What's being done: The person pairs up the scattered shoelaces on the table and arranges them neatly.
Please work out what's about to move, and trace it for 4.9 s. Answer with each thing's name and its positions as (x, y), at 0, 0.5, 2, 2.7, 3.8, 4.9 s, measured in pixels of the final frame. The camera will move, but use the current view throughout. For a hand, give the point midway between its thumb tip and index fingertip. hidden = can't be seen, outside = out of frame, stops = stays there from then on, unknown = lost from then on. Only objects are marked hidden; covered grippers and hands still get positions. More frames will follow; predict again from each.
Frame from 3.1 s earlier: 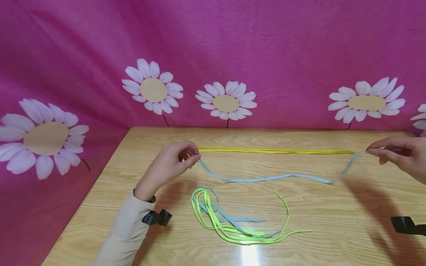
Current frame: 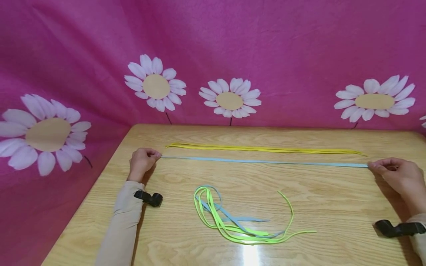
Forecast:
left hand: (164, 153) (165, 153) (168, 152) (167, 152) (166, 150) (249, 195)
right hand: (370, 164) (370, 164) (369, 166) (372, 167) (377, 160) (302, 185)

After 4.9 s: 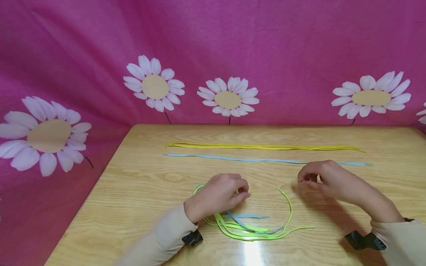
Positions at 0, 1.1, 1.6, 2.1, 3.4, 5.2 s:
light blue shoelace: (231, 215) (215, 205) (215, 205) (213, 198) (237, 193) (266, 158)
left hand: (248, 192) (252, 215) (250, 216) (247, 206) (176, 140) (154, 147)
right hand: (300, 182) (274, 232) (274, 230) (279, 220) (331, 174) (383, 158)

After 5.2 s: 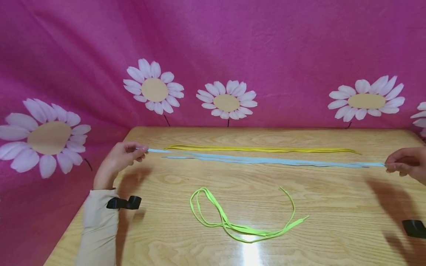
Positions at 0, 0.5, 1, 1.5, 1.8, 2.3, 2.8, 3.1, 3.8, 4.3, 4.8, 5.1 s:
light blue shoelace: (264, 159) (263, 163) (263, 168) (264, 167) stops
left hand: (153, 149) (160, 155) (165, 159) (166, 158) (165, 158) (166, 155) (166, 154) (166, 155) (167, 155) (166, 155) (165, 155) (180, 151)
right hand: (379, 160) (375, 167) (371, 169) (368, 170) (369, 170) (370, 168) (368, 167) (368, 167) (367, 165) (365, 163) (366, 163) (359, 158)

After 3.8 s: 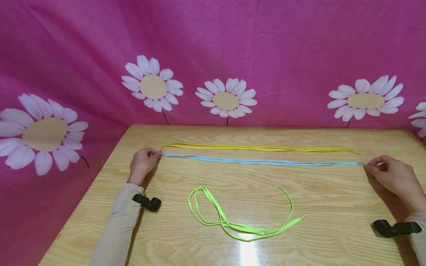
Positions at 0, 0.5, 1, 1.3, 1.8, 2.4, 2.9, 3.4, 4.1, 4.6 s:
neon green shoelace: (211, 198) (211, 198) (211, 198) (211, 198) (211, 198) (211, 198) (231, 224) (242, 215) (266, 167) (265, 160)
left hand: (165, 153) (165, 153) (163, 153) (179, 150) (220, 176) (238, 220) (232, 220) (240, 215) (208, 183) (187, 167)
right hand: (365, 165) (364, 163) (364, 163) (357, 158) (332, 163) (293, 191) (294, 194) (311, 172) (376, 138) (377, 147)

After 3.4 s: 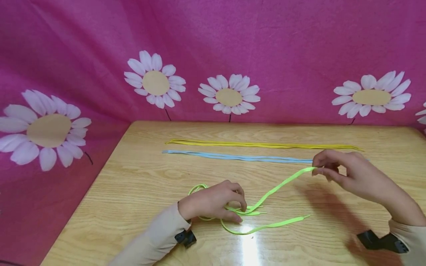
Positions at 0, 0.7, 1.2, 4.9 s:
neon green shoelace: (245, 212) (269, 164) (268, 157) (267, 172)
left hand: (243, 212) (211, 180) (189, 164) (165, 160)
right hand: (315, 169) (382, 136) (382, 145) (367, 171)

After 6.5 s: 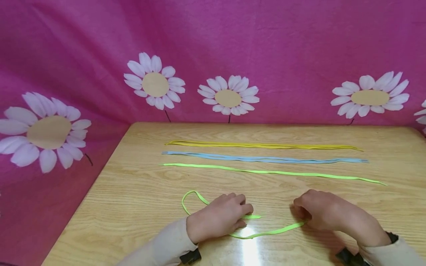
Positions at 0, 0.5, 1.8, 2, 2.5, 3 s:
neon green shoelace: (202, 199) (203, 201) (214, 212) (214, 209) (209, 203) (214, 194)
left hand: (246, 217) (242, 215) (233, 190) (227, 187) (219, 170) (208, 162)
right hand: (305, 215) (305, 214) (304, 219) (305, 217) (303, 206) (315, 197)

